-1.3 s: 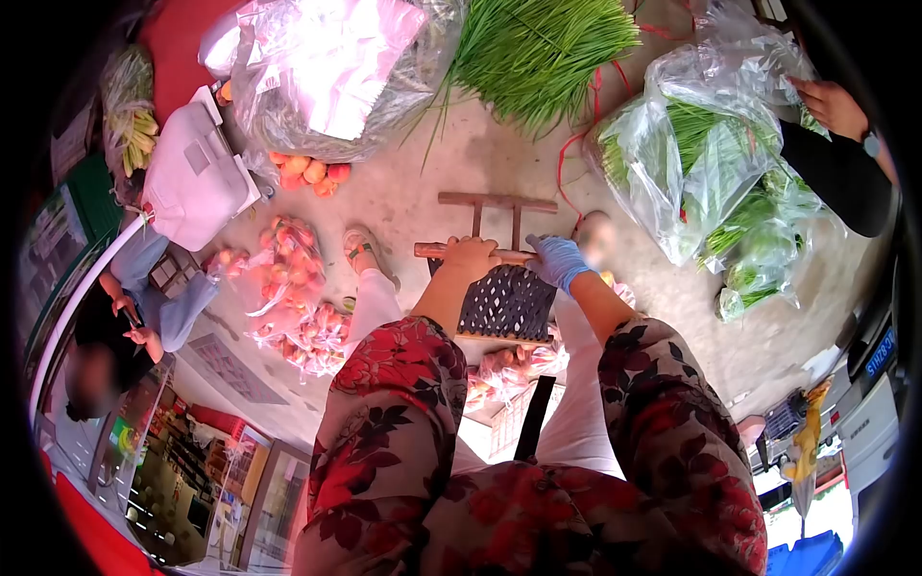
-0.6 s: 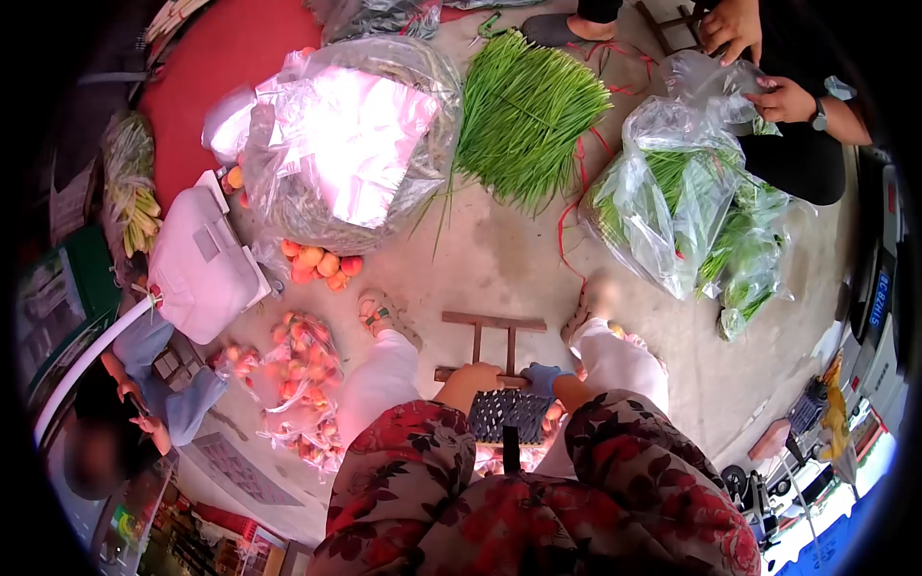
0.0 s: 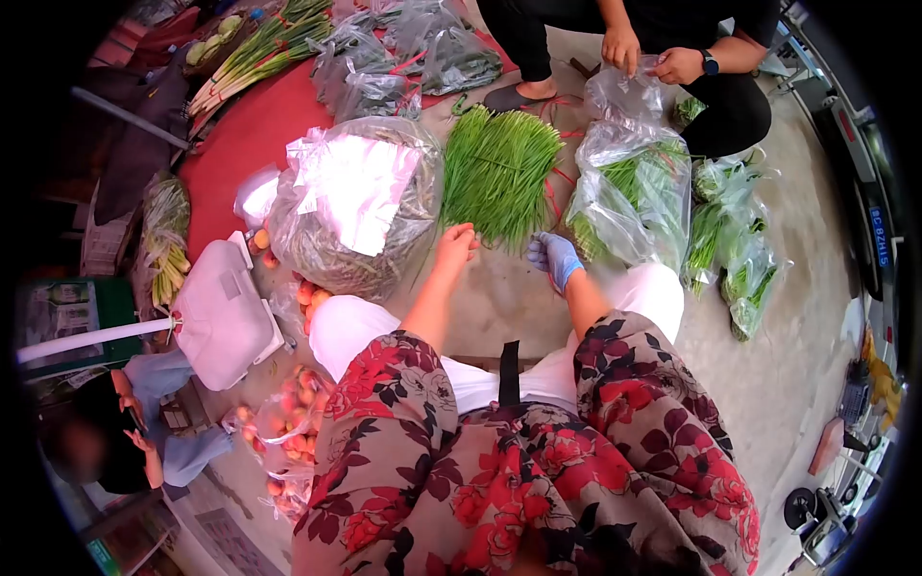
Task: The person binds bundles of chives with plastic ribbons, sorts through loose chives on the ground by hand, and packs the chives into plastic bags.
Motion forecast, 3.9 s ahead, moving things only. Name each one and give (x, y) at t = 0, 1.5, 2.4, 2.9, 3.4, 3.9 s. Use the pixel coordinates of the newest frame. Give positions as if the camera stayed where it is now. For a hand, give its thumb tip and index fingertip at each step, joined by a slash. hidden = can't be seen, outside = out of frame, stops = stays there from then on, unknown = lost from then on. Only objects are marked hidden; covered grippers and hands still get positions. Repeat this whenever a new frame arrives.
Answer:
small clear plastic bag: (628, 95) (517, 175) (514, 172) (541, 255) (531, 279) (512, 292)
left hand: (470, 230)/(472, 226) (453, 154)/(454, 157) (446, 176)/(452, 167) (540, 286)/(502, 235) (485, 258)/(487, 253) (481, 271)/(478, 268)
right hand: (540, 235)/(532, 236) (540, 145)/(531, 142) (591, 222)/(589, 214) (606, 239)/(601, 237) (583, 306)/(595, 291) (542, 277)/(551, 271)

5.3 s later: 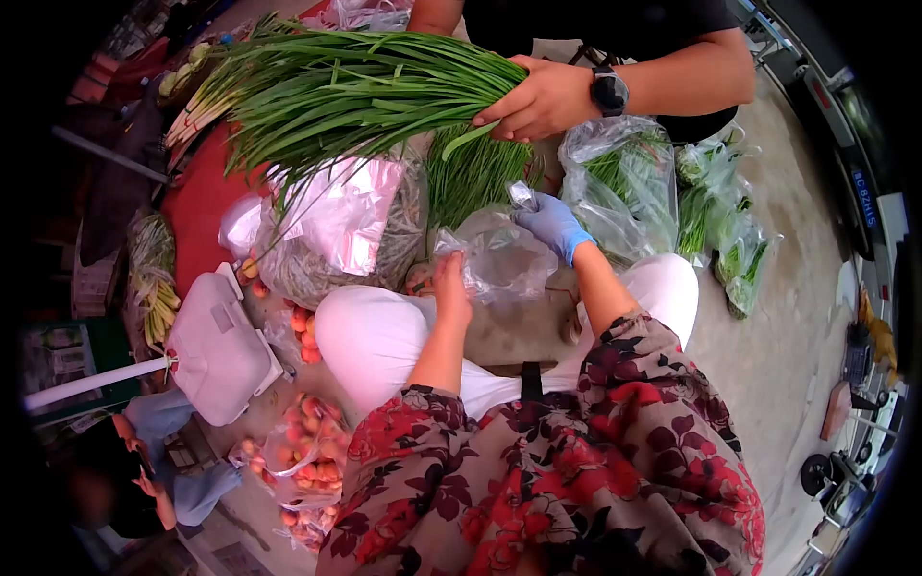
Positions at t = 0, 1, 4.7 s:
small clear plastic bag: (497, 256) (466, 266) (555, 275)
left hand: (455, 253)/(459, 252) (398, 239)/(414, 234) (409, 201)/(421, 198)
right hand: (516, 212)/(522, 204) (481, 237)/(481, 227) (592, 150)/(577, 144)

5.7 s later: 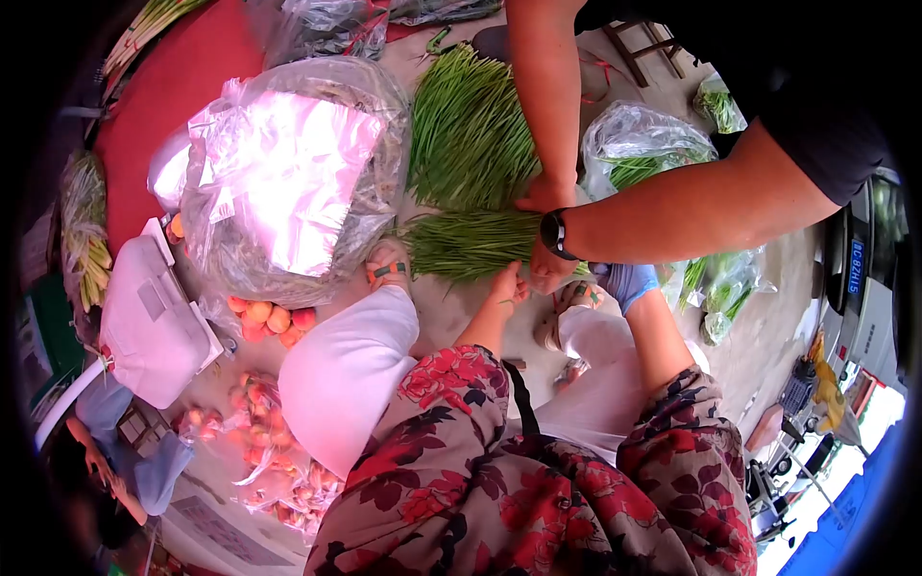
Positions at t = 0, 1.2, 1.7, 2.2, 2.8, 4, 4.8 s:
small clear plastic bag: (565, 279) (557, 246) (520, 111) hidden hidden hidden hidden
large clear bag of chive bundles: (641, 161) (641, 161) (641, 161) (641, 161) (641, 161) (639, 216) (653, 206)
chive bundle tied with red ribbon: hidden hidden hidden hidden hidden (669, 257) (735, 293)
left hand: (519, 260)/(523, 268) (475, 207)/(472, 196) (433, 124)/(434, 121) (559, 387)/(565, 378) (552, 373)/(548, 352) (624, 328)/(619, 313) (675, 321)/(666, 300)
right hand: (616, 221)/(608, 229) (657, 213)/(655, 224) (731, 208)/(718, 183) (599, 374)/(582, 373) (741, 429)/(731, 420) (659, 271)/(682, 281) (756, 299)/(743, 289)

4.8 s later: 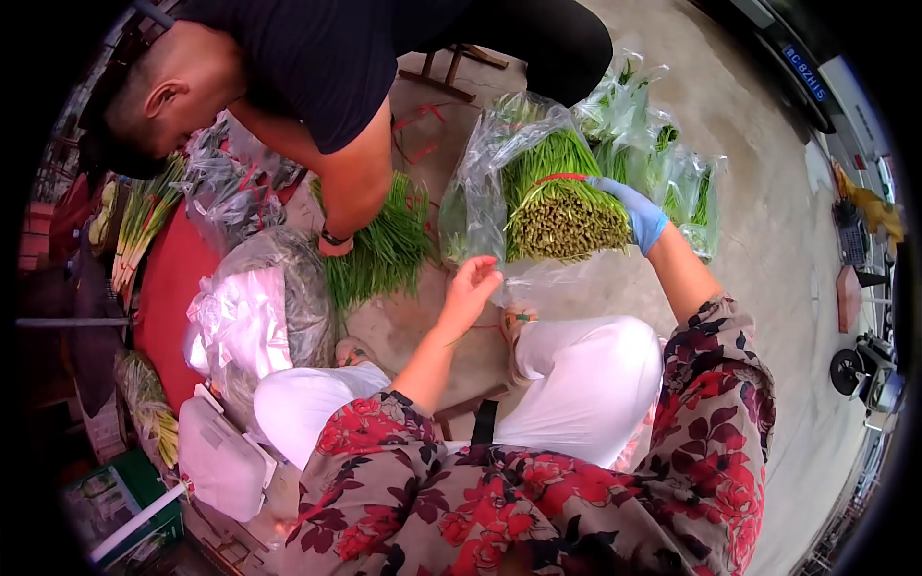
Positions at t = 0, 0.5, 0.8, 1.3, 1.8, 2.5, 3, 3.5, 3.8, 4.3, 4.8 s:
chive bundle tied with red ribbon: (562, 199) (487, 351) (391, 392) (292, 402) (307, 372) (292, 378) (294, 385) (319, 404) (331, 376) (358, 367) (322, 359)
left hand: (499, 274)/(494, 261) (418, 368)/(459, 358) (402, 462)/(399, 415) (318, 447)/(307, 423) (330, 424)/(317, 403) (320, 428)/(311, 389) (305, 424)/(328, 388) (334, 454)/(334, 404) (355, 435)/(339, 392) (355, 398)/(354, 378) (326, 413)/(313, 385)
right hand: (590, 181)/(574, 186) (526, 415)/(511, 387) (465, 446)/(447, 406) (342, 411)/(338, 396) (362, 390)/(357, 386) (330, 430)/(329, 393) (349, 453)/(333, 405) (357, 447)/(350, 410) (372, 396)/(365, 380) (377, 393)/(374, 371) (367, 375)/(360, 357)

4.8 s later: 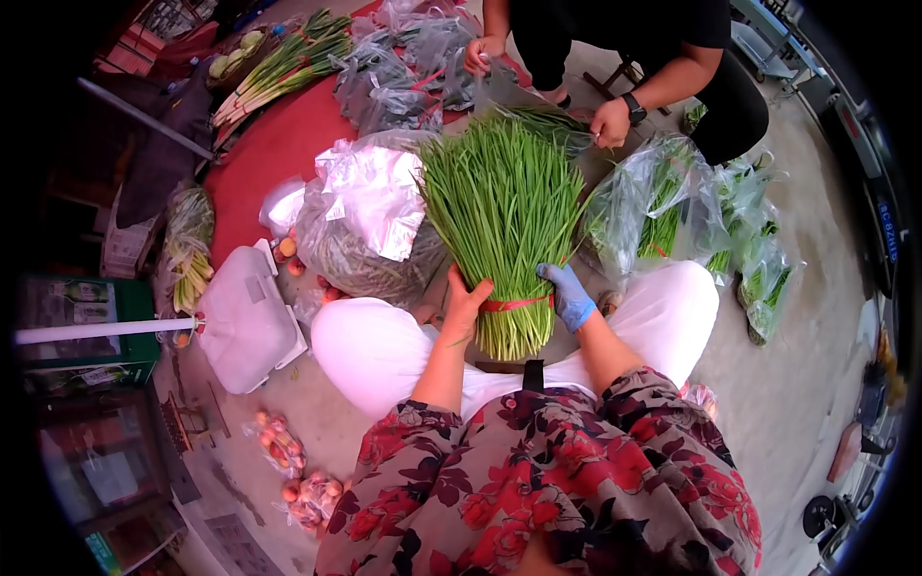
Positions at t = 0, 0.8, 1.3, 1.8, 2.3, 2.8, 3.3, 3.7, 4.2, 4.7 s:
chive bundle tied with red ribbon: (504, 235) (468, 229) (474, 234) (475, 236) (477, 237) (473, 239) (465, 239) (464, 239) (454, 233) (445, 238)
left hand: (489, 280)/(470, 257) (495, 273)/(487, 255) (495, 281)/(483, 261) (494, 282)/(486, 262) (497, 279)/(486, 260) (493, 279)/(485, 259) (487, 280)/(479, 260) (482, 285)/(478, 259) (471, 288)/(464, 259) (469, 286)/(462, 261)
right hand: (539, 267)/(532, 253) (491, 260)/(484, 247) (486, 264)/(498, 245) (504, 256)/(507, 258) (503, 267)/(504, 257) (507, 264)/(508, 256) (512, 268)/(510, 267) (541, 250)/(535, 254) (565, 253)/(570, 247) (500, 266)/(511, 248)

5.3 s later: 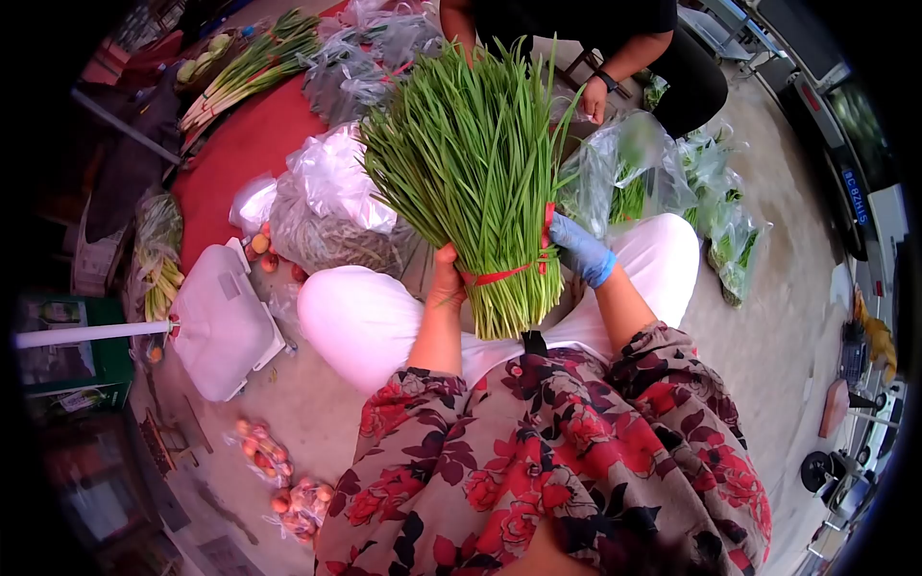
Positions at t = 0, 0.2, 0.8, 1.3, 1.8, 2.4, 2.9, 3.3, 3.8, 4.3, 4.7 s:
chive bundle tied with red ribbon: (475, 187) (488, 178) (450, 215) (490, 204) (467, 203) (432, 201) (434, 206) (442, 238) (482, 207) (505, 207) (510, 162)
left hand: (454, 244)/(477, 223) (438, 230)/(465, 200) (421, 242)/(437, 226) unknown
right hand: (543, 230)/(521, 212) (545, 221)/(532, 195) (486, 237)/(493, 190) (527, 201)/(530, 181) (552, 222)/(549, 229) (496, 222)/(515, 214) (498, 226)/(504, 219) (500, 255)/(505, 249) (530, 244)/(532, 242) (548, 206)/(545, 209) (541, 176)/(538, 175)

